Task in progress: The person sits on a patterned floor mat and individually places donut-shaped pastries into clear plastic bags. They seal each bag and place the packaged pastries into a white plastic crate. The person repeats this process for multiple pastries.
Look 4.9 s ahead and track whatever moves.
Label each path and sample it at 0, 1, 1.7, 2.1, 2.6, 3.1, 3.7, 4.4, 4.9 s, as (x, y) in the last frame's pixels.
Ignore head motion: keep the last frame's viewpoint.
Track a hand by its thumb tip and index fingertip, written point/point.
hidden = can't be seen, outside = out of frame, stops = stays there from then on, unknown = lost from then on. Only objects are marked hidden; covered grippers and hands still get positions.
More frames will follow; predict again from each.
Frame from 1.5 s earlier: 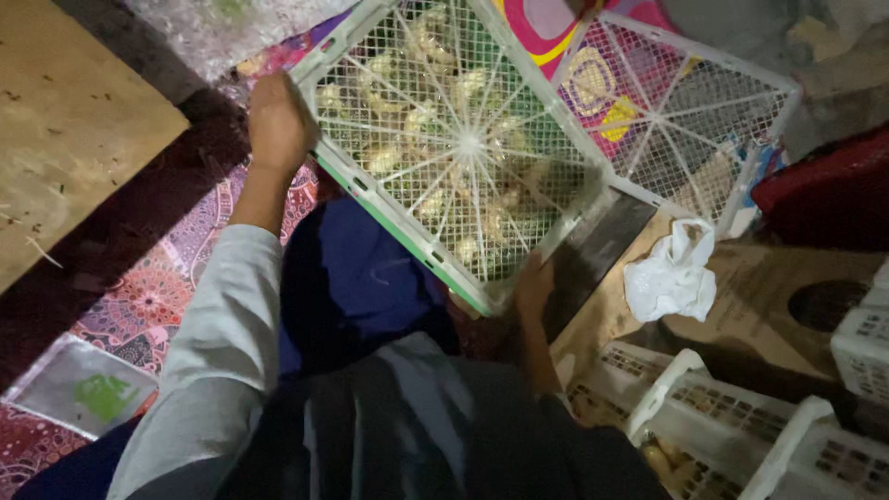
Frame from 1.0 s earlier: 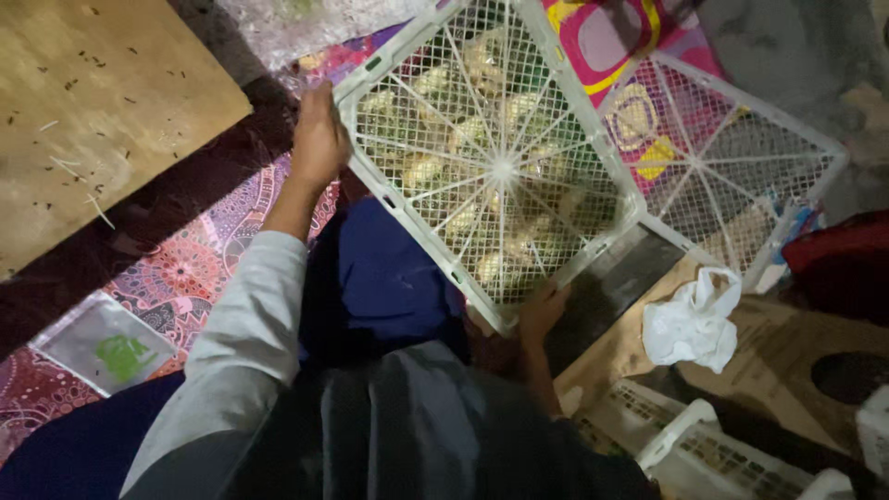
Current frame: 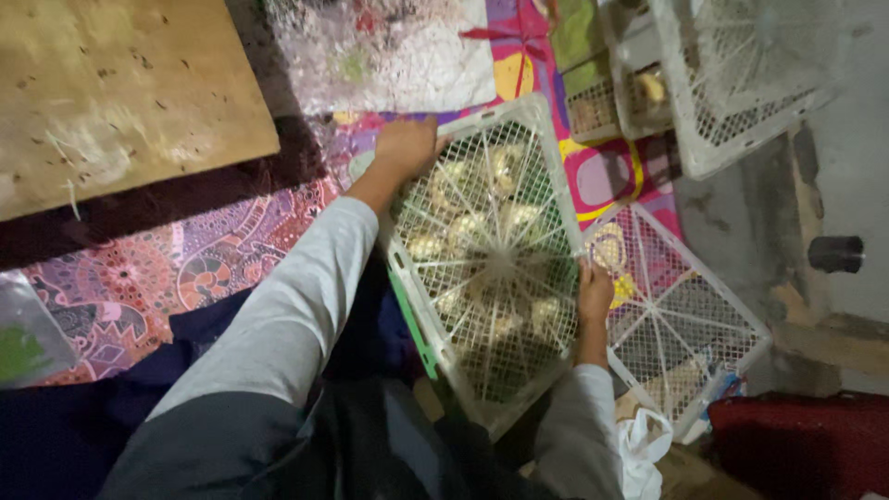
plastic crate with white mesh lid: (492, 260) (498, 276) (472, 319) (455, 372) (280, 302) stops
clear bag with green logo: (25, 333) (25, 333) (25, 333) (25, 333) (25, 333) (49, 366) outside outside outside
left hand: (449, 140)/(428, 129) (465, 154)/(470, 114) (447, 307)/(446, 263) (450, 314)/(447, 271) (156, 301)/(147, 287) (72, 337)/(75, 332) outside outside outside
right hand: (582, 260)/(585, 261) (585, 288)/(591, 303) (514, 330)/(546, 313) (423, 408)/(446, 374) (440, 388)/(466, 360) (115, 337)/(113, 291) outside outside outside

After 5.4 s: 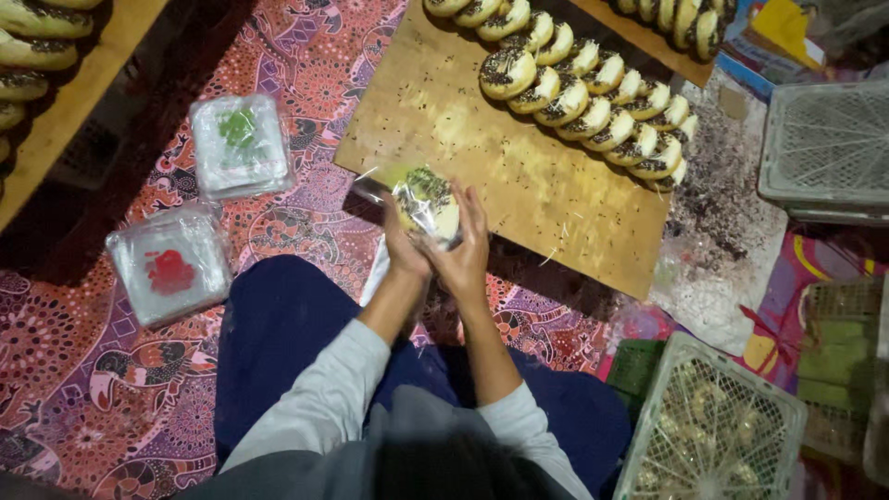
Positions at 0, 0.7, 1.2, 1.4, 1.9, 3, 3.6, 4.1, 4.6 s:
clear bag with green logo: (414, 203) (376, 263) (311, 336) (311, 344) (325, 355) (343, 406) (374, 382) (359, 387) (354, 366)
sprinkled donut: (425, 204) (380, 244) (320, 312) (320, 318) (332, 327) (344, 393) (372, 376) (355, 385) (349, 364)
left hand: (382, 195)/(421, 177) (404, 306)/(402, 295) (360, 349)/(352, 329) (357, 359)/(339, 335) (336, 361)/(337, 352) (323, 348)/(334, 339) (345, 359)/(352, 353) (318, 353)/(290, 332) (300, 352)/(312, 359)
right hand: (418, 234)/(458, 184) (385, 262)/(404, 219) (355, 311)/(354, 265) (355, 318)/(356, 272) (358, 326)/(348, 288) (344, 379)/(332, 364) (441, 311)/(441, 283) (363, 378)/(355, 341) (383, 331)/(382, 336)

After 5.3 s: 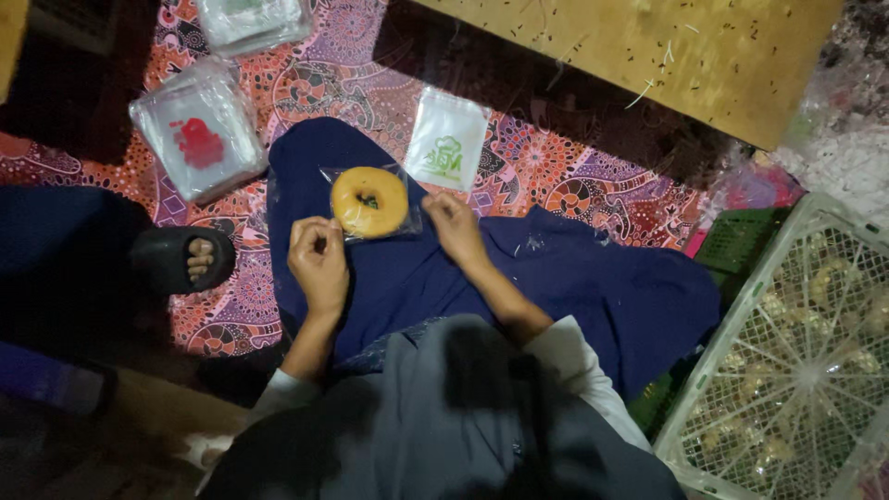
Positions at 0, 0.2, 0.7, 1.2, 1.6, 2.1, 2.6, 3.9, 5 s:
clear bag with green logo: (369, 203) (368, 203) (370, 205) (373, 207) (375, 203) (466, 176) (529, 148) stops
sprinkled donut: (369, 203) (368, 203) (370, 205) (373, 207) (375, 203) (466, 176) (529, 148) stops
clear bag with green logo: (447, 140) (447, 140) (447, 140) (447, 140) (447, 140) (447, 140) (457, 136) (500, 97) (416, 70)
left hand: (334, 223)/(333, 240) (332, 223)/(334, 240) (335, 222)/(336, 241) (344, 225)/(344, 242) (341, 220)/(340, 237) (430, 182)/(420, 175) (446, 122)/(451, 119) (461, 125)/(483, 90) (397, 66)/(407, 56)
right hand: (428, 199)/(435, 216) (462, 178)/(463, 198) (456, 183)/(453, 206) (449, 206)/(446, 189) (442, 196)/(453, 172) (496, 163)/(487, 161) (548, 140)/(550, 134) (464, 150)/(473, 103) outside

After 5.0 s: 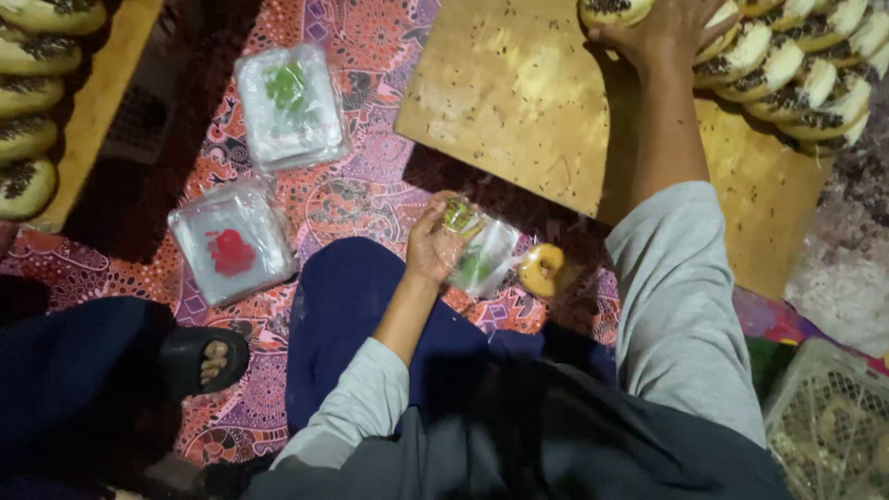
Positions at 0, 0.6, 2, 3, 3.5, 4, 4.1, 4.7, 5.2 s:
clear bag with green logo: (465, 229) (458, 228) (469, 251) (475, 249) (486, 254) (506, 258) (521, 256) (526, 287) (481, 310)
sprinkled donut: (615, 8) (611, 11) (492, 290) (496, 291) (499, 277) (505, 263) (520, 253) (522, 276) (478, 301)
left hand: (439, 207)/(448, 197) (433, 202)/(445, 195) (423, 215)/(453, 213) (427, 219)/(460, 201) (441, 229)/(480, 214) (480, 250)/(509, 239) (510, 268)/(530, 257) (526, 342)/(522, 337) (509, 380)/(517, 351)
right hand: (592, 36)/outside (589, 39)/outside (474, 313)/(522, 275) (478, 320)/(527, 275) (489, 316)/(532, 271) (491, 303)/(539, 264) (510, 293)/(549, 260) (507, 296)/(556, 267) (496, 333)/(507, 281)

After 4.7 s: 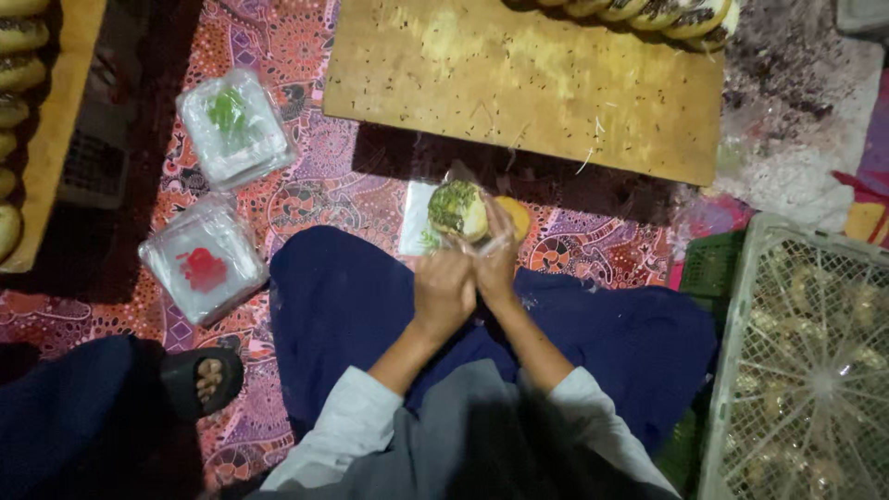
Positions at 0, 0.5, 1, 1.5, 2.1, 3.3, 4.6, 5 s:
clear bag with green logo: (460, 215) (422, 242) (395, 314) (381, 315) (378, 321) (361, 265) (331, 238) (337, 266)
sprinkled donut: (458, 211) (423, 242) (392, 318) (379, 319) (378, 323) (366, 270) (331, 238) (337, 266)
left hand: (476, 270)/(471, 265) (464, 303)/(460, 269) (358, 313)/(365, 303) (341, 309)/(346, 298) (356, 302)/(358, 292) (358, 291)/(349, 270) (283, 230)/(301, 237) (303, 284)/(308, 292)
right hand: (453, 236)/(488, 196) (451, 273)/(453, 227) (410, 320)/(420, 296) (388, 331)/(386, 320) (364, 308)/(344, 279) (374, 294)/(377, 241) (371, 205)/(371, 205) (370, 258)/(378, 264)

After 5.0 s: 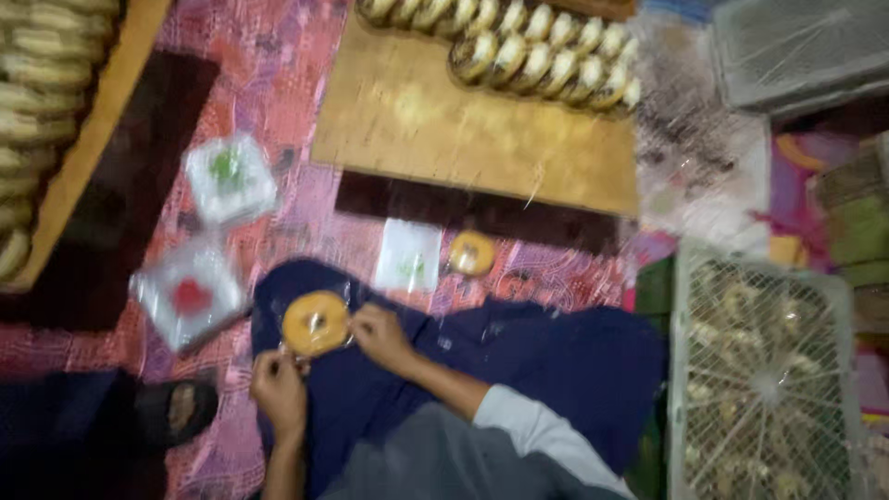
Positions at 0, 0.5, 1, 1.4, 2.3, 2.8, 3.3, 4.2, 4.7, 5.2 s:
clear bag with green logo: (315, 324) (422, 322) (461, 293) (469, 295) stops
sprinkled donut: (315, 324) (422, 322) (461, 293) (469, 295) stops
clear bag with green logo: (408, 256) (408, 256) (400, 273) (393, 228) (390, 131) (352, 125) (388, 126) (366, 231) (243, 325) (238, 307)
sprinkled donut: (474, 57) (474, 57) (474, 57) (474, 57) (474, 57) (430, 117) (399, 138) (376, 240) (295, 358) (295, 342)
left hand: (281, 344)/(285, 353) (390, 318)/(388, 319) (393, 281)/(396, 276) (409, 276)/(392, 247) (377, 168)/(369, 163) (329, 173)/(351, 162) (407, 197)/(414, 183) (409, 312)/(406, 281) (301, 344)/(308, 337) (299, 348)/(301, 339)
right hand: (346, 318)/(354, 325) (435, 294)/(446, 285) (472, 276)/(489, 265) (419, 276)/(423, 269) (453, 141)/(471, 118) (454, 176)/(475, 137) (411, 205)/(437, 160) (398, 281)/(406, 235) (321, 354)/(319, 344) (378, 324)/(374, 292)

